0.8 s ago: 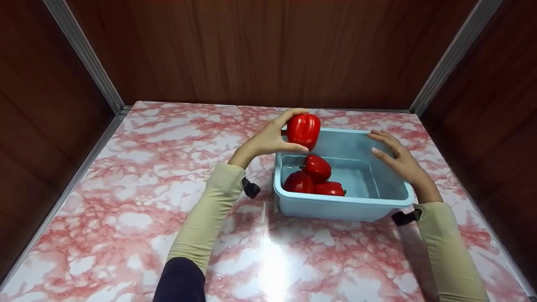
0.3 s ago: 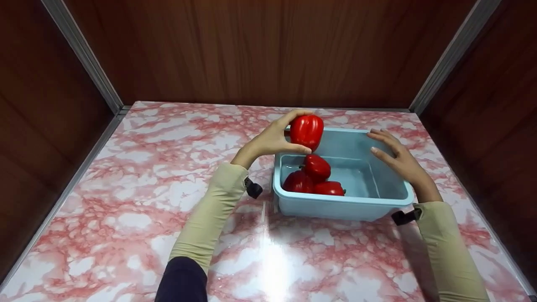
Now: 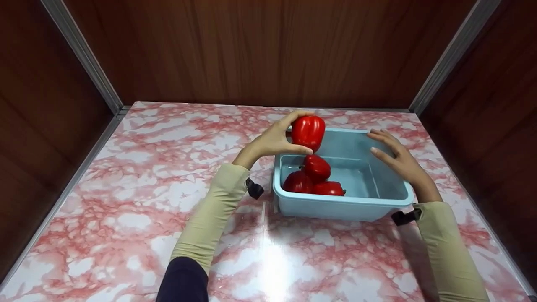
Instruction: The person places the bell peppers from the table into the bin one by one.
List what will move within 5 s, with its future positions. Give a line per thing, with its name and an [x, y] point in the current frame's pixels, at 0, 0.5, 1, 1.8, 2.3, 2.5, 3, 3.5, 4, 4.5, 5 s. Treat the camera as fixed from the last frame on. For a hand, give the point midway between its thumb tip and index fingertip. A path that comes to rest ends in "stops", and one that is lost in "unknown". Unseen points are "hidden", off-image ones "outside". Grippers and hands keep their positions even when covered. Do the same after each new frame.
red bell pepper: [308, 133] [310, 137] [304, 166] stops
left hand: [317, 130] [317, 129] [311, 126] [310, 128] [310, 129] [311, 129] [309, 130] [308, 130] [306, 131] [305, 131] [300, 131]

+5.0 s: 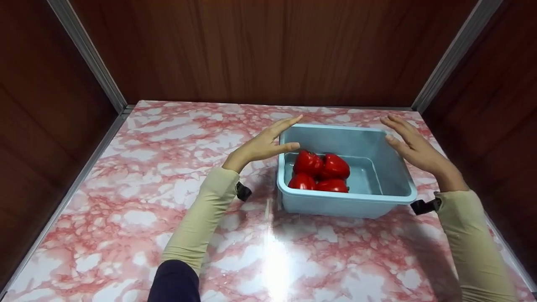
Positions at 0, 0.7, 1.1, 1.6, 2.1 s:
right hand: [388, 127] [390, 123] [391, 121] [391, 116] [389, 114]

